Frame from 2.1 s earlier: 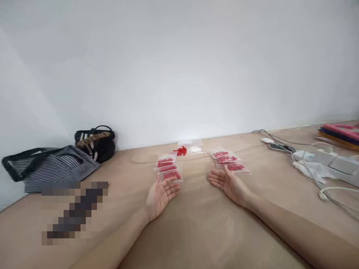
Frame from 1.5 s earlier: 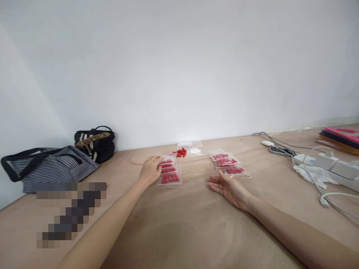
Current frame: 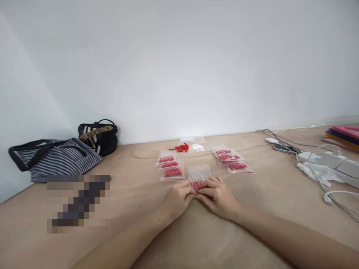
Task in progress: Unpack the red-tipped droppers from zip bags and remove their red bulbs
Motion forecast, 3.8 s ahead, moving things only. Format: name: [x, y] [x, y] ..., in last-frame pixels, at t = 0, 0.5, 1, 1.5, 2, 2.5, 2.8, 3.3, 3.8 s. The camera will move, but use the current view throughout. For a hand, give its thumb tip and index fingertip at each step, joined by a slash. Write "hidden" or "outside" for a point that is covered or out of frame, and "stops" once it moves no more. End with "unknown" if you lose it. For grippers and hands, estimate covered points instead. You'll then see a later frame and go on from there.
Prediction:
clear zip bag: [199, 178] [200, 176] [201, 176] [202, 174] [202, 174] [199, 177] [201, 180] [202, 185] [191, 187]
left hand: [195, 193]/[196, 198] [198, 193]/[201, 193] [197, 190]/[199, 194] [200, 191]/[204, 194] [199, 188]/[201, 193] [199, 197]/[199, 179] [197, 201]/[196, 173] [191, 196]/[195, 190] [189, 197]/[196, 185]
right hand: [199, 197]/[195, 198] [201, 189]/[200, 194] [201, 189]/[197, 191] [202, 187]/[202, 192] [202, 186]/[203, 192] [205, 188]/[202, 183] [221, 187]/[216, 191] [216, 180]/[219, 177] [205, 195]/[204, 190]

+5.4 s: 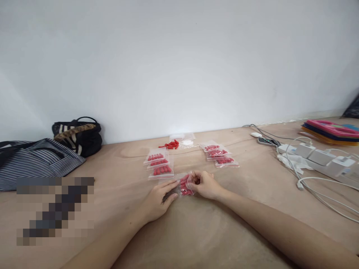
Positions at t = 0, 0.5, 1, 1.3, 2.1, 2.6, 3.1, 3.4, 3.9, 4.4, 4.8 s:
pair of red-bulb droppers: hidden [194, 180] [206, 174] [206, 167] [201, 162] stops
bunch of three red-bulb droppers: hidden [178, 184] [178, 184] [178, 184] [178, 184] [178, 184] [181, 186] [181, 186] [187, 187] [189, 186] [199, 180]
left hand: [176, 194]/[181, 183] [167, 194]/[172, 184] [167, 193]/[171, 184] [166, 192]/[171, 184] [172, 196]/[177, 186] stops

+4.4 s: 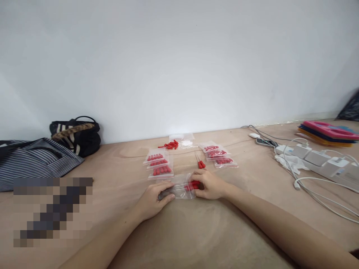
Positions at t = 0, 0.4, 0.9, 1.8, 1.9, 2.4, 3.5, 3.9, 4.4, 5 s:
clear zip bag: [179, 187] [180, 187] [173, 183] [175, 182] [174, 184] [135, 198] [129, 177] stops
clear zip bag: [155, 155] [155, 155] [155, 155] [155, 155] [155, 155] [155, 155] [156, 154] [173, 165] [172, 186] [173, 185]
bunch of three red-bulb droppers: [190, 186] [199, 180] [207, 169] [194, 162] stops
left hand: [173, 195]/[176, 185] [172, 195]/[175, 185] [168, 191]/[169, 184] [167, 194]/[169, 186] [165, 196]/[168, 188] [127, 214]/[130, 202] [153, 159]/[156, 160] [180, 169]/[178, 175] [190, 186]/[187, 195] [190, 186]/[187, 194]
right hand: [196, 192]/[189, 186] [206, 185]/[199, 184] [212, 172]/[208, 173] [190, 167]/[196, 166] [192, 169]/[196, 166] [194, 176]/[189, 168] [198, 170]/[193, 165] [198, 178]/[195, 175] [195, 191]/[190, 177] [191, 192]/[190, 195]

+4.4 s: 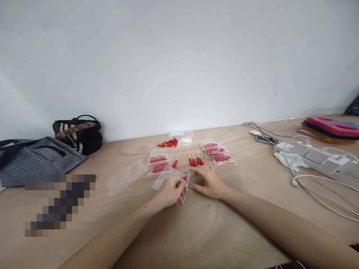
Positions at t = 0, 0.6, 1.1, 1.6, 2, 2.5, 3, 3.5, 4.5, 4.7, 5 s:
clear zip bag: [170, 183] [170, 183] [170, 182] [170, 184] [168, 184] [174, 190] stops
pair of red-bulb droppers: hidden hidden hidden hidden hidden hidden hidden hidden [182, 188] [186, 185] [189, 187]
left hand: [188, 183]/[185, 192] [187, 183]/[185, 191] [188, 182]/[184, 190] [186, 183]/[182, 192] [184, 183]/[181, 191] [181, 186]/[188, 188] [183, 185]/[187, 191] [171, 192]/[175, 173] [170, 194]/[172, 180] stops
right hand: [193, 188]/[188, 174] [188, 189]/[188, 192] [188, 187]/[186, 191] [189, 187]/[189, 191] [187, 188]/[185, 191] [188, 187]/[186, 190] [189, 187]/[191, 190] [191, 188]/[193, 190] [183, 197]/[185, 190] [192, 191]/[191, 188] [195, 195]/[188, 184]

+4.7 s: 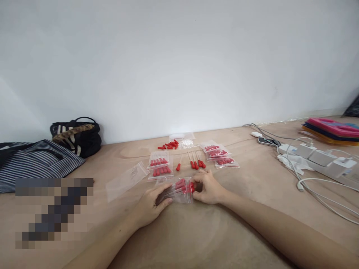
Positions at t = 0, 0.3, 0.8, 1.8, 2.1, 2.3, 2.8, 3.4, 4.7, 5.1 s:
pair of red-bulb droppers: [188, 189] [191, 192] [202, 185] [207, 159] [199, 156] [199, 157] [205, 163] stops
bunch of three red-bulb droppers: hidden [179, 186] [179, 186] [179, 186] [179, 186] [179, 186] [179, 186] [181, 188] [193, 182] [197, 182]
right hand: [194, 195]/[193, 192] [198, 200]/[190, 188] [207, 187]/[203, 184] [205, 164]/[207, 168] [198, 162]/[199, 159] [198, 160]/[201, 161] [187, 191]/[185, 188] [184, 198]/[186, 184] [197, 189]/[192, 183] [198, 179]/[199, 178]

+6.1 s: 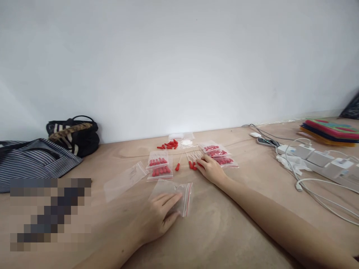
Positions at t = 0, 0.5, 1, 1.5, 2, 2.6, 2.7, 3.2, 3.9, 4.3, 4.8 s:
clear zip bag: [172, 197] [159, 188] [129, 173] [132, 168] stops
clear zip bag: [158, 159] [158, 159] [158, 159] [158, 159] [158, 159] [174, 190] [173, 193] [172, 196] [168, 204] [170, 206] [171, 207]
left hand: [176, 213]/[184, 196] [150, 195]/[161, 193] [117, 183]/[124, 175] [127, 180]/[131, 170] [151, 167]/[154, 164] [186, 208]/[189, 208] [193, 220]/[194, 208] [187, 204]/[184, 181] [186, 186]/[189, 187] [186, 185]/[185, 191] [186, 182]/[187, 190]
right hand: [196, 165]/[196, 165] [196, 170]/[194, 167] [195, 169]/[194, 168] [192, 174]/[191, 170] [193, 177]/[190, 173] [197, 193]/[194, 185] [197, 194]/[193, 190] [194, 192]/[195, 193] [189, 197]/[193, 201] [193, 193]/[190, 194] [192, 195]/[189, 192]

